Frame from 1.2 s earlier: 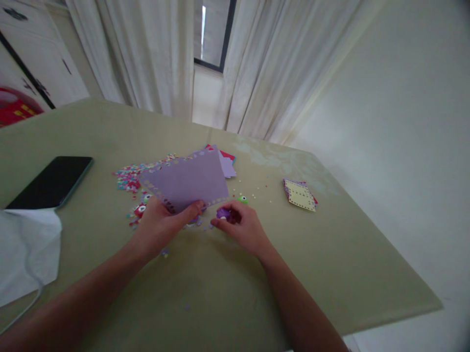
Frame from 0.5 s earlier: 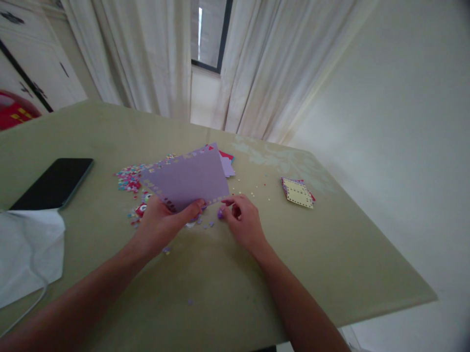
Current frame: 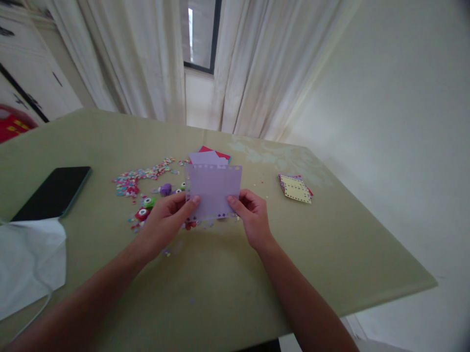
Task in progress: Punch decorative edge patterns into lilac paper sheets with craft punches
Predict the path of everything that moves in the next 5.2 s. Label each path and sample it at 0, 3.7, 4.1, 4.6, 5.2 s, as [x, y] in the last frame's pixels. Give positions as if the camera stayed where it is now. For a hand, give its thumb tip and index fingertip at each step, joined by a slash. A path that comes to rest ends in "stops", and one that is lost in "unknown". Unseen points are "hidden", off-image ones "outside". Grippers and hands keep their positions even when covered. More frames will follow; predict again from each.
lilac paper sheet with punched edges: [214, 192] [232, 181] [241, 172] [190, 167] [193, 171]
purple craft punch: hidden [224, 217] [224, 217] [220, 214] [227, 201]
right hand: [228, 198]/[230, 202] [249, 187]/[250, 188] [245, 191]/[246, 192] [214, 219]/[216, 207] [221, 203]/[219, 197]

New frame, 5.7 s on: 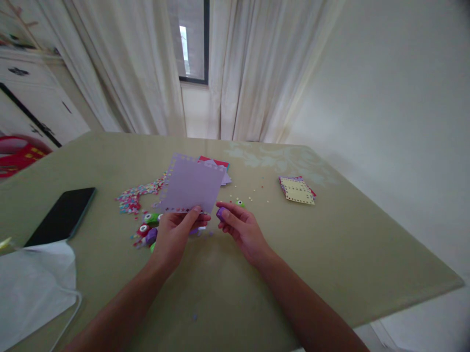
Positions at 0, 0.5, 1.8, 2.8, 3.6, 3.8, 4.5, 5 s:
lilac paper sheet with punched edges: [192, 186] [203, 190] [200, 189] [212, 193] [213, 196] [212, 195] [196, 186] [198, 187]
purple craft punch: [221, 213] [220, 214] [224, 212] [219, 222] [218, 225] [218, 224] [221, 229] [223, 232]
left hand: [204, 207]/[205, 214] [211, 210]/[211, 216] [210, 209]/[211, 216] [219, 217]/[217, 226] [222, 218]/[218, 229] [219, 217]/[216, 224] [204, 208]/[204, 226] [201, 207]/[203, 219]
right hand: [223, 210]/[217, 205] [217, 219]/[220, 211] [218, 217]/[223, 209] [219, 216]/[221, 224] [217, 218]/[217, 226] [218, 215]/[222, 226] [214, 226]/[216, 229] [232, 217]/[231, 208]

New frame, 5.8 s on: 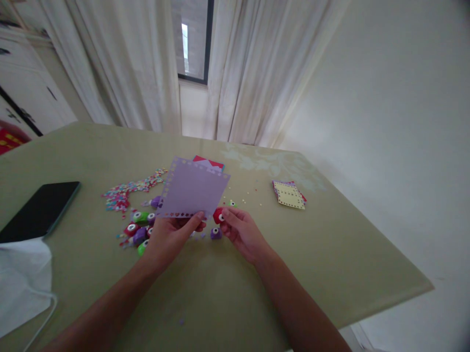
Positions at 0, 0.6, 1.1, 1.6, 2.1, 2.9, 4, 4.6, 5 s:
lilac paper sheet with punched edges: [192, 190] [194, 189] [210, 194] [208, 196] [207, 196] [196, 184] [197, 190] [204, 193] [203, 194]
red craft punch: [220, 215] [215, 216] [211, 221] [209, 225] [208, 225] [230, 213] [225, 221] stops
green craft punch: [233, 203] [233, 203] [233, 203] [233, 203] [233, 203] [233, 203] [230, 206] [221, 216] [223, 214]
left hand: [207, 214]/[202, 218] [207, 214]/[203, 218] [209, 218]/[208, 227] [210, 219]/[209, 227] [210, 219]/[209, 228] [199, 208]/[198, 224] [201, 209]/[199, 218] [206, 214]/[205, 227] [207, 215]/[204, 226]
right hand: [223, 210]/[216, 213] [222, 213]/[215, 212] [212, 218]/[214, 227] [213, 216]/[214, 228] [211, 217]/[213, 228] [220, 217]/[226, 218] [225, 207]/[224, 206] [215, 220]/[218, 217] [214, 219]/[217, 219]

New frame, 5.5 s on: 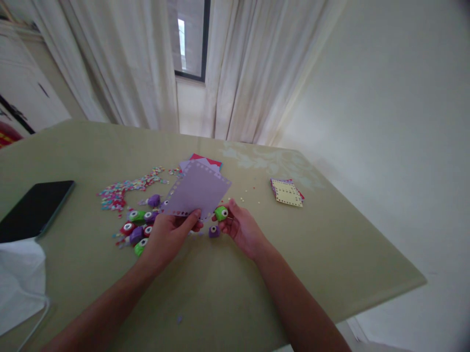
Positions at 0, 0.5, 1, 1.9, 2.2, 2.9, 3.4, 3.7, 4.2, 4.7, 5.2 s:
lilac paper sheet with punched edges: [197, 191] [180, 182] [148, 169] [172, 176] [172, 177] [186, 182] [187, 184] [192, 187] [195, 188] [202, 190] [203, 190]
green craft punch: [221, 212] [229, 205] [237, 203] [242, 204] stops
purple craft punch: hidden hidden [187, 219] [185, 218] [201, 218] [205, 213] [206, 218] [207, 213] [206, 213] [202, 219] [203, 219]
left hand: [202, 212]/[200, 224] [192, 205]/[191, 215] [164, 190]/[166, 202] [174, 196]/[178, 212] [179, 200]/[182, 216] [192, 206]/[191, 220] [193, 207]/[191, 221] [198, 209]/[195, 223] [201, 212]/[199, 225] stops
right hand: [229, 200]/[218, 212] [221, 207]/[223, 202] [236, 199]/[231, 201] [194, 225]/[188, 215] [205, 224]/[204, 221] [209, 209]/[207, 216] [207, 212]/[207, 219] [210, 209]/[209, 216] [209, 209]/[210, 214] [205, 212]/[208, 220] [207, 211]/[211, 220]

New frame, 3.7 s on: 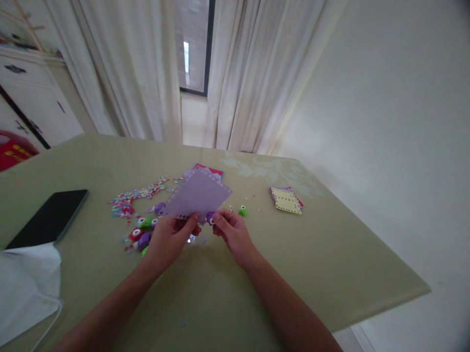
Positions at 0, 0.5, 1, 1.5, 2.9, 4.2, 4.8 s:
lilac paper sheet with punched edges: [197, 195] [199, 196] [205, 197] [206, 197] [192, 193] stops
purple craft punch: [211, 218] [210, 218] [206, 223] [207, 224] [221, 219] stops
purple craft punch: hidden hidden hidden hidden hidden [197, 234] [209, 217]
left hand: [201, 215]/[199, 229] [205, 218]/[203, 231] [206, 219]/[203, 232] [207, 220]/[204, 231] [197, 216]/[196, 227] [193, 208]/[191, 215] [195, 210]/[192, 220]
right hand: [212, 215]/[211, 222] [212, 215]/[213, 220] [208, 218]/[211, 226] [210, 217]/[213, 226] [209, 220]/[213, 221] [193, 240]/[196, 230] [210, 217]/[209, 213]

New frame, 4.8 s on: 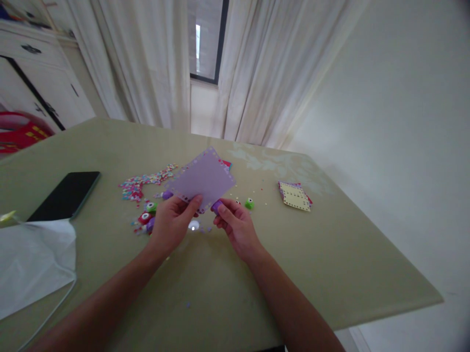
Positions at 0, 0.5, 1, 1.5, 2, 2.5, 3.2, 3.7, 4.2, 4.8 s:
lilac paper sheet with punched edges: [202, 180] [208, 183] [215, 191] [216, 192] [216, 192] [208, 183] [186, 171] [189, 171] [193, 173] [199, 183]
purple craft punch: [217, 206] [219, 206] [213, 213] [213, 212] [214, 212] [223, 217] hidden hidden hidden hidden
red craft punch: hidden hidden hidden hidden hidden hidden [178, 210] [188, 217] [199, 224] [198, 224]
left hand: [203, 198]/[199, 209] [205, 201]/[202, 215] [208, 205]/[206, 217] [209, 207]/[207, 222] [211, 207]/[208, 223] [205, 203]/[202, 213] [187, 189]/[184, 198] [186, 188]/[183, 202] [189, 191]/[183, 205] [189, 199]/[187, 214]
right hand: [218, 207]/[216, 203] [219, 206]/[221, 205] [216, 207]/[216, 215] [219, 205]/[219, 217] [219, 205]/[220, 216] [219, 207]/[221, 211] [201, 223]/[200, 212] [181, 236]/[182, 217] [195, 227]/[192, 218] [189, 235]/[201, 224]

